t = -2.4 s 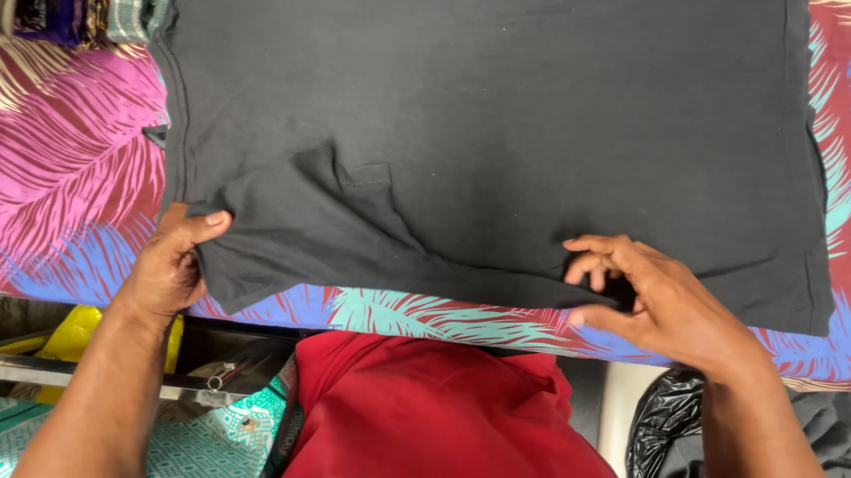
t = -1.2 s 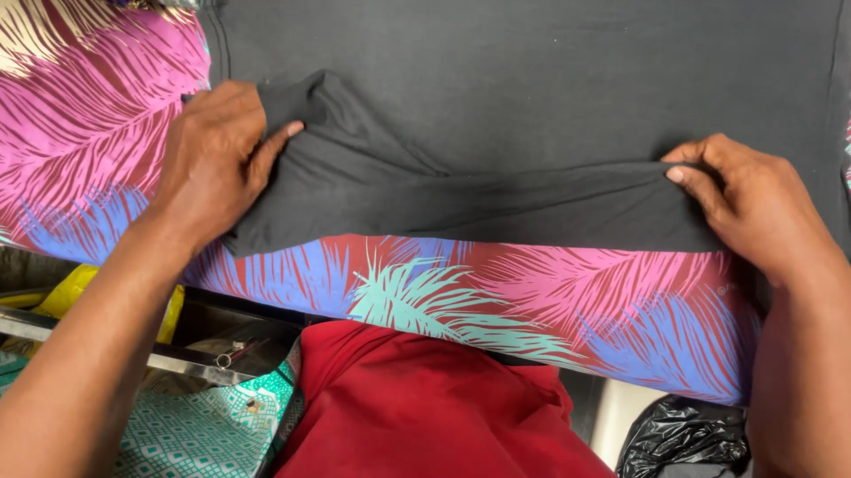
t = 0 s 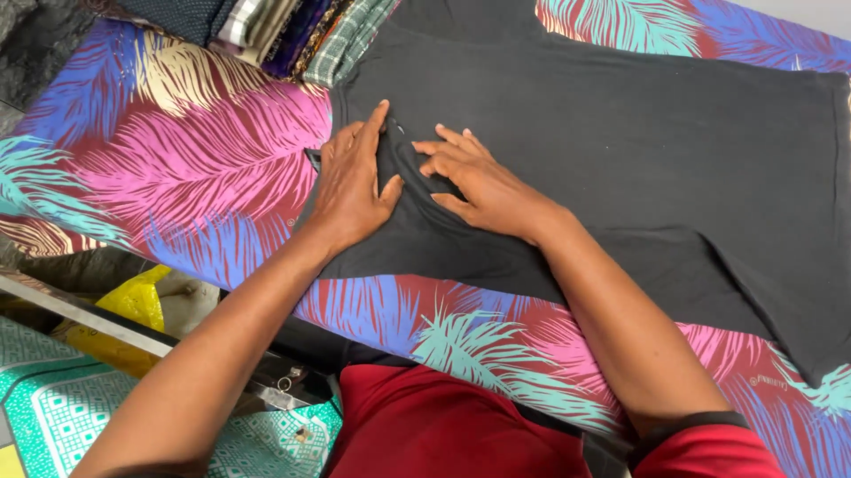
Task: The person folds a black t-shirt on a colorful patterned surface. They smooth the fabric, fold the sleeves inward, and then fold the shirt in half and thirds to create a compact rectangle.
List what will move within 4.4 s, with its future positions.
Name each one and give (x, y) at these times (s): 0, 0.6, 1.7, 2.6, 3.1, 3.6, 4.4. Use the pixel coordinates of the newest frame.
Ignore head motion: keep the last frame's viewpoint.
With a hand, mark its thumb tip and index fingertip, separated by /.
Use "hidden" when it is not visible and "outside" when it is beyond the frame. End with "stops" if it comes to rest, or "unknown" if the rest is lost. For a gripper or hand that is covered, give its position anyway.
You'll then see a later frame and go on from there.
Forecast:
black t-shirt: (565, 179) (572, 179) (561, 181) (554, 182) (575, 174) (585, 148) (565, 150)
left hand: (395, 183)/(383, 104) (385, 150)/(385, 109) (359, 245)/(348, 211) (331, 252)/(346, 216) (472, 310)/(487, 259) (622, 317)/(655, 266) (637, 314)/(666, 256)
right hand: (432, 197)/(423, 181) (490, 121)/(492, 90) (403, 182)/(366, 165) (438, 302)/(415, 242) (579, 314)/(582, 262) (805, 334)/(816, 309) (837, 271)/outside

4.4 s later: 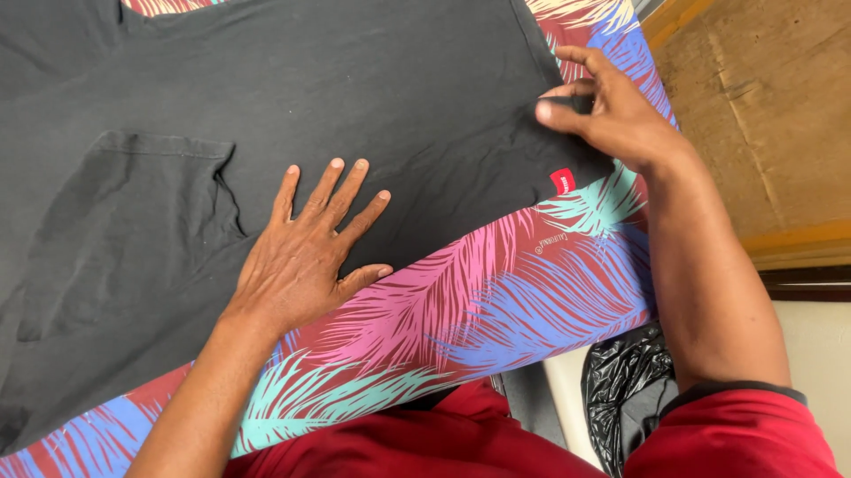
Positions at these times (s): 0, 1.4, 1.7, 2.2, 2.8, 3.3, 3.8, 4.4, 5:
black t-shirt: (259, 135) (266, 154) (261, 162) (269, 181) (237, 187) (212, 204) (209, 202) (260, 182) (248, 174)
left hand: (392, 269)/(388, 195) (328, 210)/(315, 165) (323, 210)/(286, 184) outside (63, 305)/outside (11, 335)/outside (44, 433)/outside (50, 397)/outside (168, 332)/(135, 262)
right hand: (542, 113)/(553, 53) (540, 109)/(548, 112) (543, 110)/(545, 101) (156, 179)/(148, 112) (77, 156)/(76, 135) (93, 152)/(107, 145) (91, 109)/(106, 115) (98, 140)/(101, 116) (174, 137)/(95, 100)

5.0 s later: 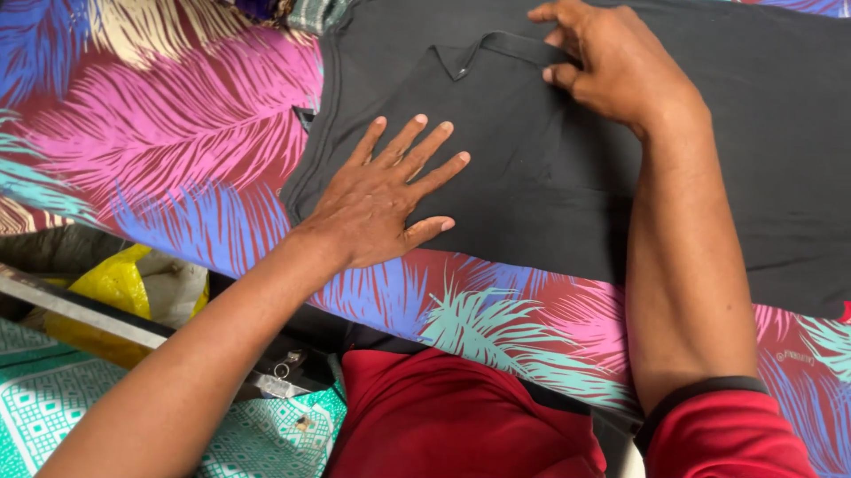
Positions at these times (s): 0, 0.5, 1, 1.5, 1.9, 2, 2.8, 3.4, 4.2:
black t-shirt: (585, 139) (595, 151) (601, 144) (601, 154) (598, 151) (599, 148) (606, 156) (599, 145) (603, 154)
left hand: (451, 224)/(468, 156) (438, 172)/(398, 82) (473, 202)/(457, 89) (412, 140)/(388, 142) (413, 179)/(414, 152) (391, 167)/(408, 152) (354, 205)/(371, 226) (450, 189)/(467, 134) (451, 278)/(497, 203)
right hand: (557, 78)/(531, 18) (537, 120)/(466, 35) (506, 185)/(486, 177) (516, 173)/(501, 169) (502, 179)/(496, 165) (510, 188)/(501, 163) (506, 215)/(502, 208) (500, 235)/(488, 218) (660, 289)/(660, 207)

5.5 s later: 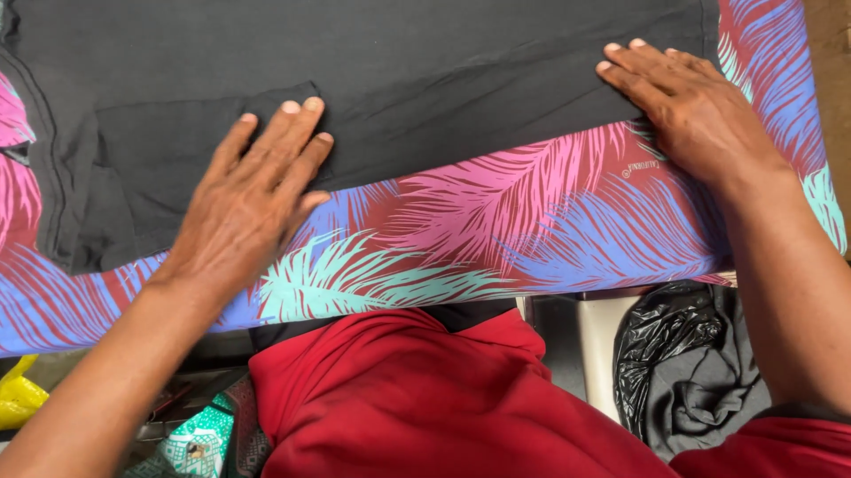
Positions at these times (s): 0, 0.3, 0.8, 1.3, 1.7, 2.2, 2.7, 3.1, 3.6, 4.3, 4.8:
black t-shirt: (372, 60) (390, 59) (376, 77) (388, 135) (388, 142) (374, 143) (363, 127) (401, 122) (357, 113) (349, 130) (354, 125)
left hand: (329, 193)/(327, 137) (224, 207)/(262, 149) (135, 238)/(220, 187) (144, 317)/(248, 266) (132, 322)/(203, 258) (79, 336)/(186, 268) (47, 214)/outside (96, 191)/outside (64, 204)/outside (27, 315)/outside (185, 229)/(91, 124)
right hand: (668, 117)/(605, 67) (679, 113)/(644, 71) (695, 198)/(650, 149) (691, 245)/(655, 206) (691, 237)/(657, 202) unknown

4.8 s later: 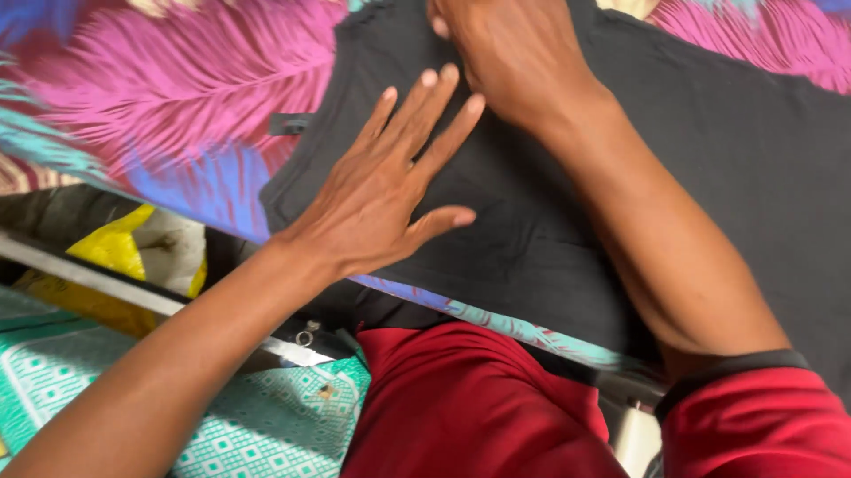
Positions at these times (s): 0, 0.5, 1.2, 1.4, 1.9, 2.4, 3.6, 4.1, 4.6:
black t-shirt: (586, 182) (590, 180) (590, 180) (590, 180) (590, 180) (551, 196) (583, 189) (599, 214) (580, 217)
left hand: (475, 212)/(476, 104) (496, 281)/(544, 209) (534, 329)/(583, 264) (535, 307)/(559, 211) (594, 198)/(627, 129) (553, 44)/outside outside (414, 103)/(436, 72) (404, 114)/(429, 80)

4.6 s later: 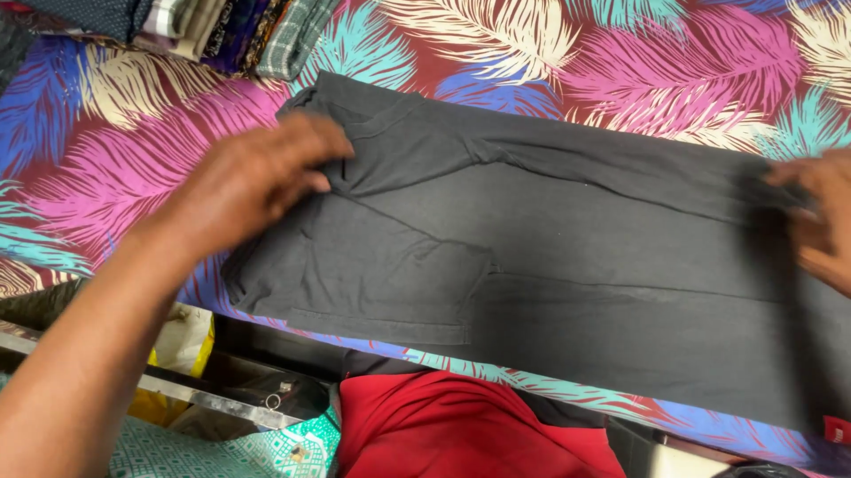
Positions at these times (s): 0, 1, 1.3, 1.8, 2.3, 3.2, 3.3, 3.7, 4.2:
black t-shirt: (545, 250) (546, 234) (545, 235) (540, 238) (531, 234) (528, 240) (529, 242) (533, 245) (536, 243)
left hand: (329, 185)/(346, 153) (328, 89)/(329, 73) (322, 77)/(317, 67) (307, 74)/(323, 82) (369, 134)/(378, 114) (357, 173)/(349, 165) (363, 185)/(372, 161) (345, 203)/(385, 166) (350, 242)/(387, 208)
right hand: (806, 240)/(776, 183) (424, 144)/(410, 111) (428, 140)/(439, 119) (468, 163)/(419, 166) (460, 185)/(430, 169) (465, 198)/(451, 181) (452, 206)/(449, 187) (442, 206)/(447, 187) (447, 217)/(447, 197)

